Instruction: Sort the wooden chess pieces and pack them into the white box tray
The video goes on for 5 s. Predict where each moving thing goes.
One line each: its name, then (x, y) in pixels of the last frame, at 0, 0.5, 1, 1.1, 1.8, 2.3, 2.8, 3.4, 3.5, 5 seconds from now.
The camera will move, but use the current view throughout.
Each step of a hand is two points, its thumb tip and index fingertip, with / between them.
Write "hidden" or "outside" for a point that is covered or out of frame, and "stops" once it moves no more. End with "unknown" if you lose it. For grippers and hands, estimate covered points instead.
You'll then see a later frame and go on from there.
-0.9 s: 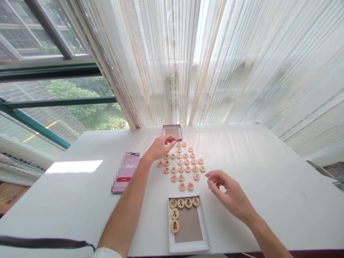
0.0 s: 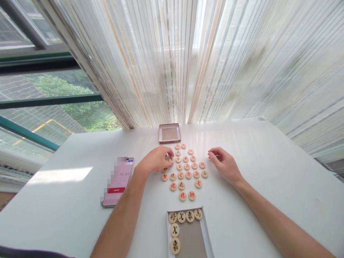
round wooden chess piece with black horse character: (170, 158) (170, 154) (191, 168) (195, 177) (202, 240) (192, 234) (196, 237) (193, 233) stops
left hand: (172, 162)/(173, 159) (171, 157)/(172, 154) (194, 175)/(195, 167) (196, 186)/(197, 176) (203, 253)/(202, 233) (191, 243)/(193, 225) (193, 244)/(197, 227) (190, 240)/(194, 225) stops
right hand: (210, 153)/(209, 154) (210, 152)/(210, 153) (213, 159)/(212, 158) (213, 173)/(210, 172) (210, 250)/(207, 240) (199, 243)/(196, 235) (201, 252)/(197, 242) (202, 247)/(196, 244) (202, 246)/(196, 243) (201, 249)/(196, 239)

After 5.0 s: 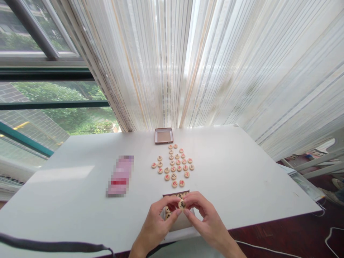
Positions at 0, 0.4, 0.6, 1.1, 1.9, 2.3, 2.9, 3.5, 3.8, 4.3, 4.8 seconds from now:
round wooden chess piece with black horse character: (182, 205) (187, 199) (190, 192) (192, 191) (180, 202) (180, 203) (182, 206) (179, 205) (180, 208) (177, 209) (173, 226)
left hand: (180, 210)/(182, 200) (169, 206)/(171, 198) (167, 211)/(168, 198) (165, 214)/(169, 203) (178, 205)/(180, 199) (179, 207)/(179, 200) (181, 211)/(183, 201) (174, 210)/(177, 202) (165, 238)/(167, 206) (169, 246)/(172, 209) (172, 243)/(169, 208)
right hand: (187, 210)/(184, 205) (189, 203)/(185, 194) (193, 196)/(189, 188) (194, 195)/(191, 187) (184, 204)/(179, 197) (183, 206)/(179, 199) (182, 205)/(181, 202) (181, 205)/(178, 202) (182, 208)/(179, 209) (179, 209)/(175, 209) (173, 222)/(173, 225)

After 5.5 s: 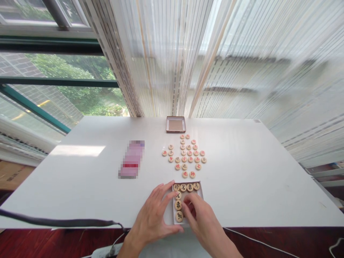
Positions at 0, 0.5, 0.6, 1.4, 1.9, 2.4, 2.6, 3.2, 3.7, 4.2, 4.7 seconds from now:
round wooden chess piece with black soldier character: (171, 147) (171, 147) (171, 147) (171, 147) (171, 147) (171, 147) (171, 147) (171, 147) (171, 147) (169, 145) (177, 138)
left hand: (179, 229)/(178, 194) (177, 226)/(177, 195) (176, 226)/(177, 195) (177, 227)/(177, 194) (171, 192)/(172, 180) (180, 126)/(179, 127) (182, 134)/(182, 135) (167, 145)/(166, 142) (172, 148)/(172, 145) (171, 146)/(170, 144) (180, 139)/(179, 138)
right hand: (184, 205)/(183, 209) (183, 204)/(179, 204) (185, 203)/(180, 204) (186, 204)/(181, 205) (193, 196)/(189, 194) (215, 141)/(213, 142) stops

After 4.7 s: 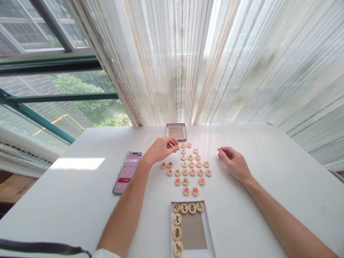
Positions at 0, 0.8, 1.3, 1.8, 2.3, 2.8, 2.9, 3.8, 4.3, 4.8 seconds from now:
round wooden chess piece with black soldier character: (176, 148) (196, 188) (202, 175) (201, 177) (201, 175) (200, 178) (199, 181) (194, 191) (193, 191) (196, 193)
left hand: (179, 149)/(178, 148) (194, 198)/(194, 187) (192, 215)/(190, 204) (190, 221)/(186, 203) (183, 217)/(180, 200) (186, 193)/(185, 188) (188, 194)/(187, 188) (192, 196)/(193, 187) (192, 198)/(193, 187) (193, 200)/(193, 189)
right hand: (220, 152)/(218, 152) (200, 187)/(196, 186) (206, 179)/(200, 177) (205, 180)/(199, 177) (205, 179)/(200, 175) (203, 186)/(199, 176) (202, 187)/(198, 177) (198, 197)/(195, 188) stops

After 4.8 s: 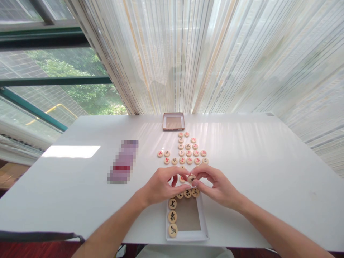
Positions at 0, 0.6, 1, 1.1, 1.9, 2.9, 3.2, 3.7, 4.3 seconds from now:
round wooden chess piece with black soldier character: (192, 179) (193, 179) (191, 180) (192, 190) (191, 201) (182, 208) (181, 206) (181, 204) (180, 203)
left hand: (189, 187)/(190, 176) (170, 190)/(174, 183) (169, 201)/(174, 193) stops
right hand: (195, 181)/(191, 176) (194, 182)/(190, 177) (193, 185)/(192, 186) (193, 193)/(192, 194) (193, 206)/(189, 196) (186, 206)/(182, 208) (186, 203)/(184, 209) (187, 209)/(183, 212) (186, 207)/(180, 210)

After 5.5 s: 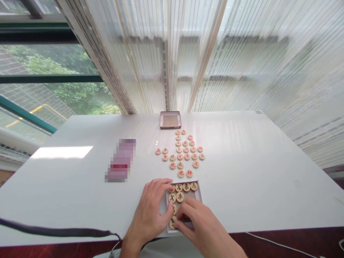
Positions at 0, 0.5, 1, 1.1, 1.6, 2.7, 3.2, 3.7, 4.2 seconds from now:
round wooden chess piece with black character: (173, 158) (173, 158) (173, 158) (173, 158) (173, 158) (173, 158) (173, 158) (171, 157) (171, 148)
left hand: (168, 200)/(174, 191) (166, 191)/(170, 186) (173, 126)/(175, 128) (176, 124)/(177, 125) (179, 136)/(180, 136) (176, 132)/(172, 135) (174, 154)/(175, 151) (173, 156)/(173, 150) (172, 145)/(170, 142)
right hand: (178, 222)/(181, 224) (197, 196)/(195, 200) (206, 189)/(200, 188) stops

